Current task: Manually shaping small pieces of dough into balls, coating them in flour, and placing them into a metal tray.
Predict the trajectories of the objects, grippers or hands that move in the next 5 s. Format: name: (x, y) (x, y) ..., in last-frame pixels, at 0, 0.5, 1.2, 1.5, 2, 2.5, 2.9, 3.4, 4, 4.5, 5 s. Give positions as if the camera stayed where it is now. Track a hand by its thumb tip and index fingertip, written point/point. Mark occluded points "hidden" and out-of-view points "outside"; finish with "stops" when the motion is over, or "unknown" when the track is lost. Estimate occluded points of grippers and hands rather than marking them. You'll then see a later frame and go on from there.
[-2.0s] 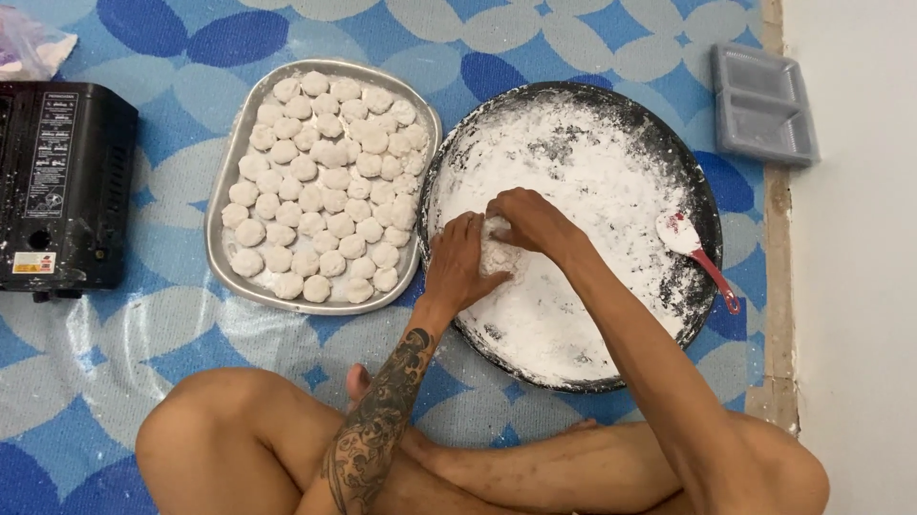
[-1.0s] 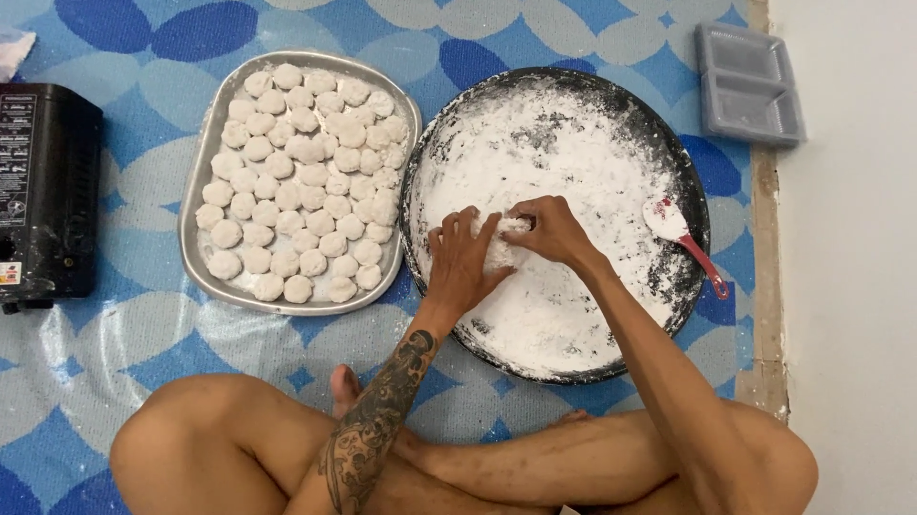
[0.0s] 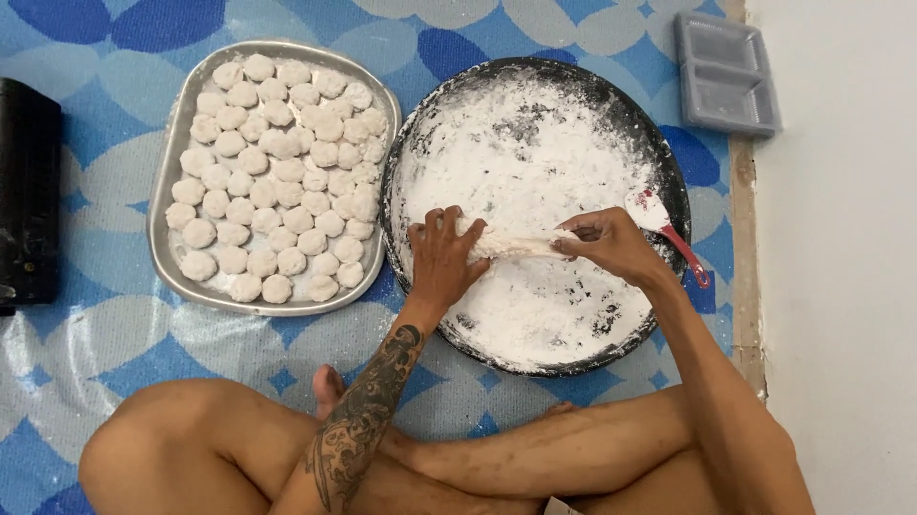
large lump of dough: (494, 242) (494, 241) (490, 239) (489, 235) (485, 234) (475, 234) (475, 234) (475, 234) (492, 246) (494, 239) (463, 219)
small piece of dough: hidden hidden (543, 230) (586, 218) (597, 248) (520, 286) (503, 269) (500, 258) (541, 265) (562, 268) (527, 271)
left hand: (484, 258)/(480, 227) (484, 257)/(479, 227) (488, 256)/(481, 224) (488, 256)/(480, 224) (488, 251)/(464, 183) (521, 298)/(529, 270) (515, 278)/(512, 261) (514, 266)/(505, 245) (497, 278)/(501, 225) (494, 276)/(494, 208) (475, 242)/(448, 201)
right hand: (561, 246)/(559, 235) (578, 255)/(574, 243) (530, 244)/(531, 227) (567, 232)/(572, 215) (591, 261)/(589, 222) (566, 263)/(537, 235) (566, 250)/(549, 238) (533, 276)/(544, 234) (537, 267)/(539, 258) (544, 262)/(556, 240) (525, 279)/(526, 266)

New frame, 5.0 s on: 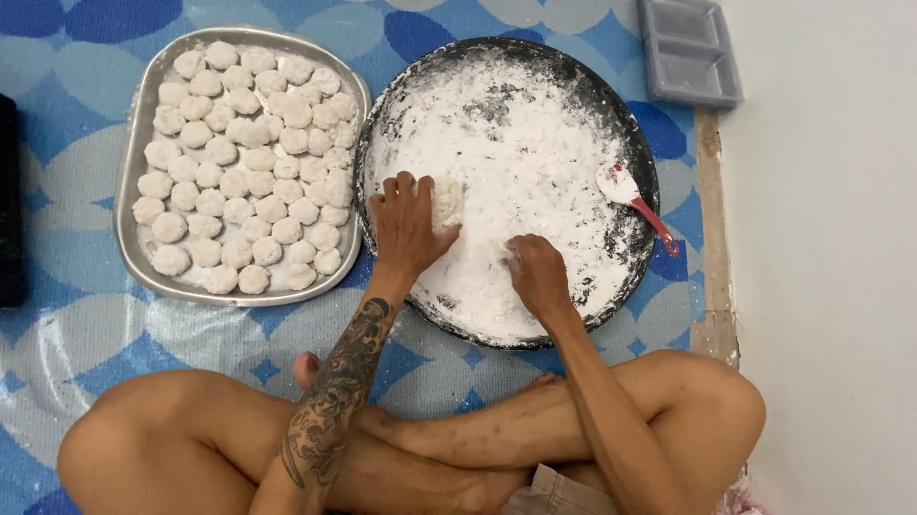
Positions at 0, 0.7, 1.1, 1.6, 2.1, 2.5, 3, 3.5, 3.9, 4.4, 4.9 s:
small piece of dough: (509, 253) hidden hidden (494, 248) (486, 244) (508, 261) (493, 253) (498, 242) (500, 247) (499, 238) (491, 238)
left hand: (456, 226)/(427, 186) (442, 227)/(435, 194) (437, 228)/(428, 192) stops
right hand: (506, 260)/(508, 248) (480, 256)/(508, 228) (492, 263)/(500, 252) (497, 250)/(499, 244) (493, 243)/(492, 244) (490, 269)/(505, 249) (501, 262)/(493, 242) (491, 250)/(495, 236) (504, 253)/(505, 249) (497, 242)/(500, 231) (492, 245)/(492, 232)

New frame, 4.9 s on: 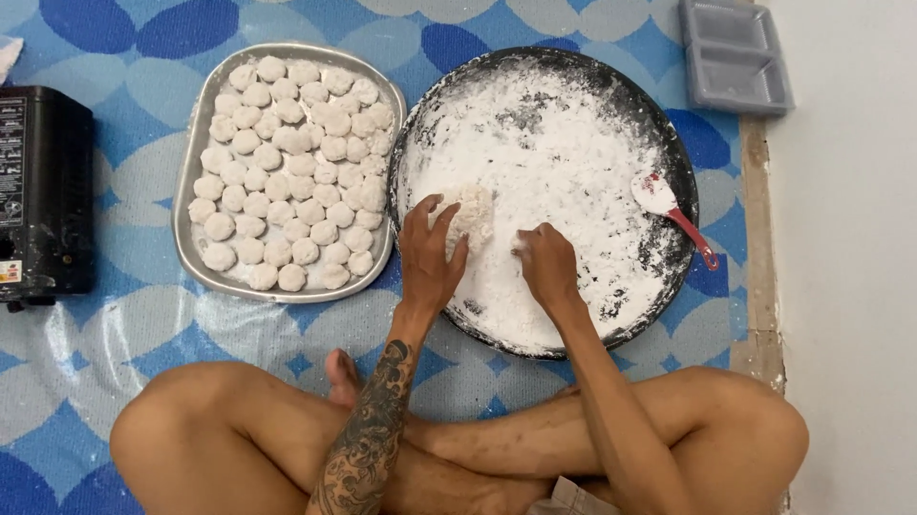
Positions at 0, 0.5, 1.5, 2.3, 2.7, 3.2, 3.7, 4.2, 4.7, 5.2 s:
small piece of dough: (519, 245) (520, 243) (512, 242) (508, 238) (508, 243) (509, 252) (506, 251) (499, 250) (511, 251) (507, 255)
left hand: (464, 237)/(460, 208) (460, 235)/(456, 208) (456, 233)/(452, 205) (456, 232)/(453, 205) (471, 243)/(476, 221) (499, 252)/(502, 241) (501, 252)/(504, 229) (497, 250)/(498, 238) (513, 262)/(506, 227) (502, 255)/(501, 230)
right hand: (520, 251)/(521, 238) (516, 253)/(519, 236) (501, 255)/(502, 232) (506, 244)/(506, 233) (503, 253)/(514, 227) (514, 254)/(514, 244) (520, 244)/(510, 252) (507, 262)/(506, 260) (512, 258)/(516, 252) (511, 249)/(509, 244)

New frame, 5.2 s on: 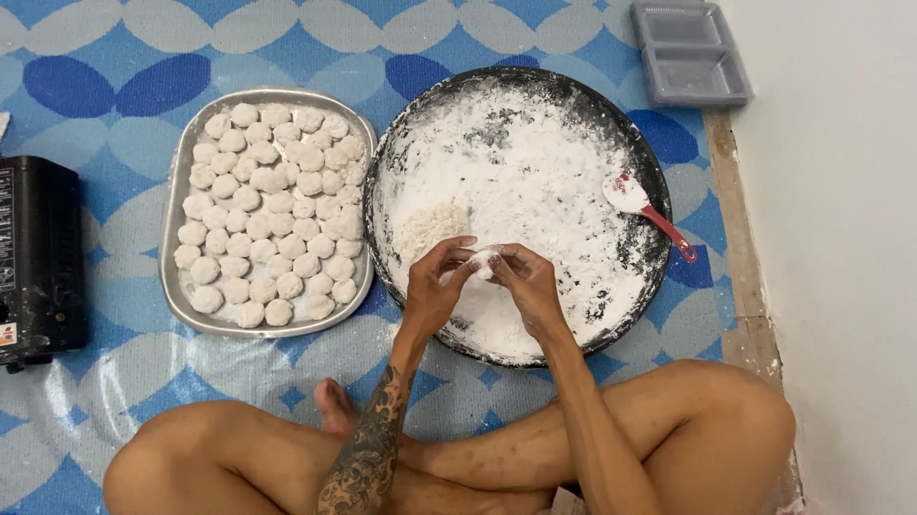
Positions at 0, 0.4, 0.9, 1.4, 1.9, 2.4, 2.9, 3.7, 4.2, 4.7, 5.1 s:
left hand: (479, 264)/(475, 239) (497, 282)/(483, 250) (489, 277)/(474, 247) (484, 266)/(475, 248) (476, 262)/(474, 247) (487, 266)/(485, 240) (475, 264)/(478, 249) (484, 262)/(479, 248) (477, 258)/(471, 246) stops

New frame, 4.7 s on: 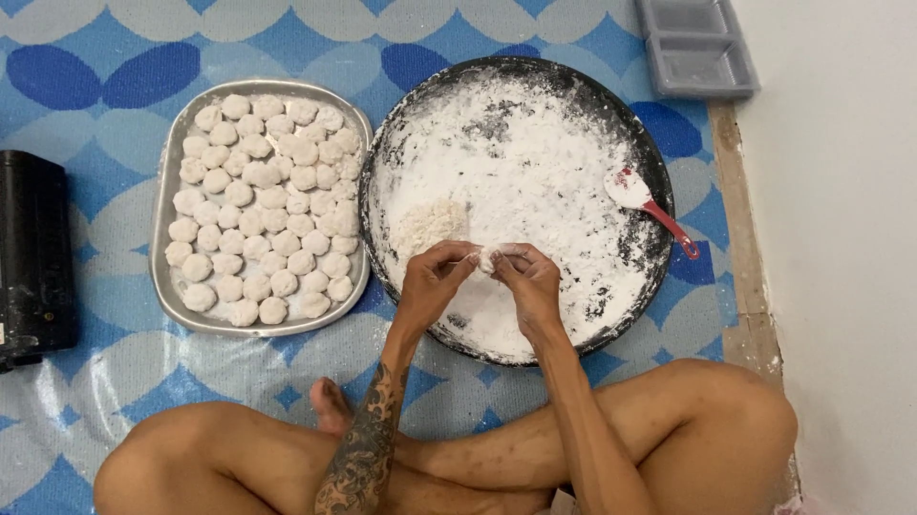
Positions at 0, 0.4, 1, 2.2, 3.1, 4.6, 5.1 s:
left hand: (473, 259)/(476, 250) (475, 260)/(475, 247) (487, 271)/(474, 248) (461, 261)/(463, 251) (465, 258)/(463, 242) (486, 274)/(479, 241) (475, 267)/(469, 246)
right hand: (494, 254)/(498, 249) (486, 261)/(487, 251) (482, 264)/(483, 249) (481, 265)/(481, 256) (488, 255)/(482, 241) (497, 259)/(501, 246) (484, 269)/(485, 252)

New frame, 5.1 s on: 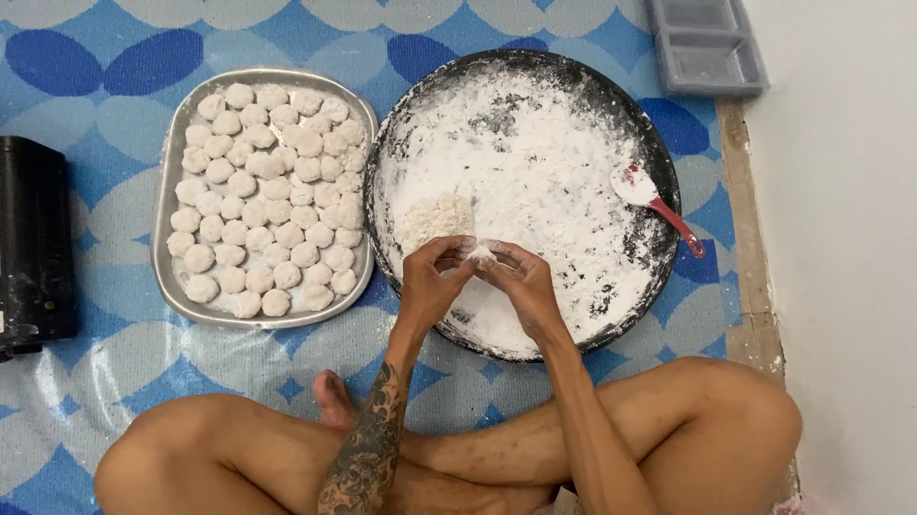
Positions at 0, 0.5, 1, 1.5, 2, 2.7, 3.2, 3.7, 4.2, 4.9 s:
left hand: (475, 261)/(469, 240) (479, 261)/(477, 253) (469, 264)/(471, 261) (480, 254)/(467, 242) (468, 254)/(467, 244) (479, 264)/(477, 235) (482, 263)/(488, 238) (475, 253)/(475, 240) (480, 265)/(480, 247) (487, 270)/(476, 217)
right hand: (484, 263)/(486, 246) (479, 263)/(499, 235) (480, 272)/(496, 239) (492, 256)/(492, 242) (485, 257)/(488, 243) (490, 251)/(491, 238) stops

